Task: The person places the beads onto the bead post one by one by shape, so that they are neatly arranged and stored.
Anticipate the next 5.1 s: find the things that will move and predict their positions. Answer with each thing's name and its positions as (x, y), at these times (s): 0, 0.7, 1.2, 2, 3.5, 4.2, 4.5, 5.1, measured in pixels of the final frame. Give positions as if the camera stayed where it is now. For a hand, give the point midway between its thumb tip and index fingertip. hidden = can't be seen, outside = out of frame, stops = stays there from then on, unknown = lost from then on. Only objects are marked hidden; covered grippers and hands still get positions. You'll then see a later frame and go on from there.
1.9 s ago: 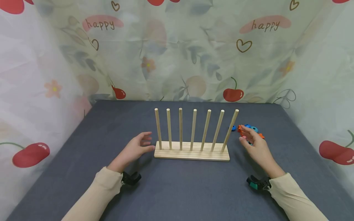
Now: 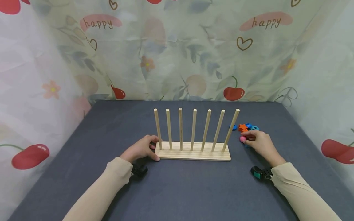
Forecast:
pink round bead: (243, 139) (242, 139) (241, 129) (236, 95) (181, 106) (180, 114) (180, 122) (181, 135)
right hand: (239, 136) (239, 137) (237, 127) (232, 96) (178, 106) (181, 111) (181, 119) (181, 132)

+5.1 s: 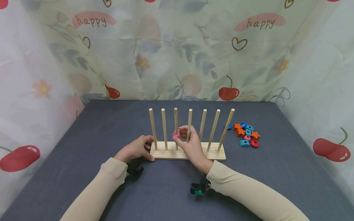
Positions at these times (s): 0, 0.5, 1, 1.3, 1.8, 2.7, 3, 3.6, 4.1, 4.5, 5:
pink round bead: (176, 135) (177, 142) (177, 147) stops
right hand: (176, 132) (177, 138) (177, 141) (177, 142) (177, 143) (179, 144) (186, 149) (208, 149) (250, 128) (248, 131) (245, 134)

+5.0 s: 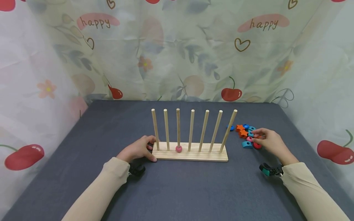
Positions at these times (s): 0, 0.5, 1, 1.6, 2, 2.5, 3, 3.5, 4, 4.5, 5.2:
pink round bead: (249, 139) (250, 139) (250, 139) (250, 140) (251, 134) (247, 118) (238, 101) (218, 104) (194, 105) (183, 106) (179, 108)
right hand: (248, 135) (247, 138) (246, 139) (246, 139) (247, 133) (244, 118) (236, 102) (217, 104) (194, 106) (183, 106) (178, 108)

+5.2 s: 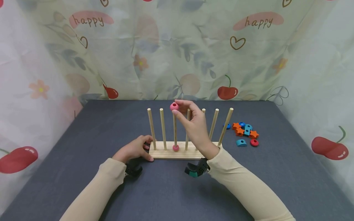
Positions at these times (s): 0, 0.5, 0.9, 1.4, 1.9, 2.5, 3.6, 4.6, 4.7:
pink round bead: (175, 107) (175, 115) (175, 128) (175, 140) (176, 144) stops
right hand: (175, 107) (175, 114) (175, 127) (176, 138) (176, 140) (176, 142) (187, 154) (235, 137) (238, 135)

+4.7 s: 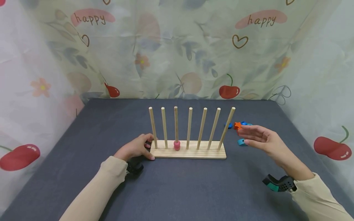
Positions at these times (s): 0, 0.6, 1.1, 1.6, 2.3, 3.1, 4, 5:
light blue half-round bead: (242, 142) (242, 142) (242, 142) (241, 143) (239, 144) (237, 131) (238, 101) (196, 105)
right hand: (239, 134) (239, 137) (238, 139) (235, 139) (234, 142) (232, 130) (234, 101) (194, 105)

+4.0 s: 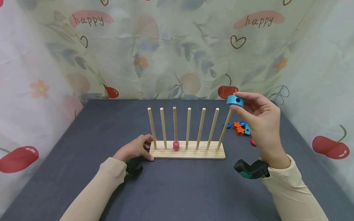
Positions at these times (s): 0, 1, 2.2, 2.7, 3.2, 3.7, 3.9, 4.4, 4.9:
light blue half-round bead: (235, 101) (194, 105) (188, 120) (188, 135) (187, 143) (187, 145) stops
right hand: (232, 101) (192, 105) (187, 119) (187, 133) (186, 141) stops

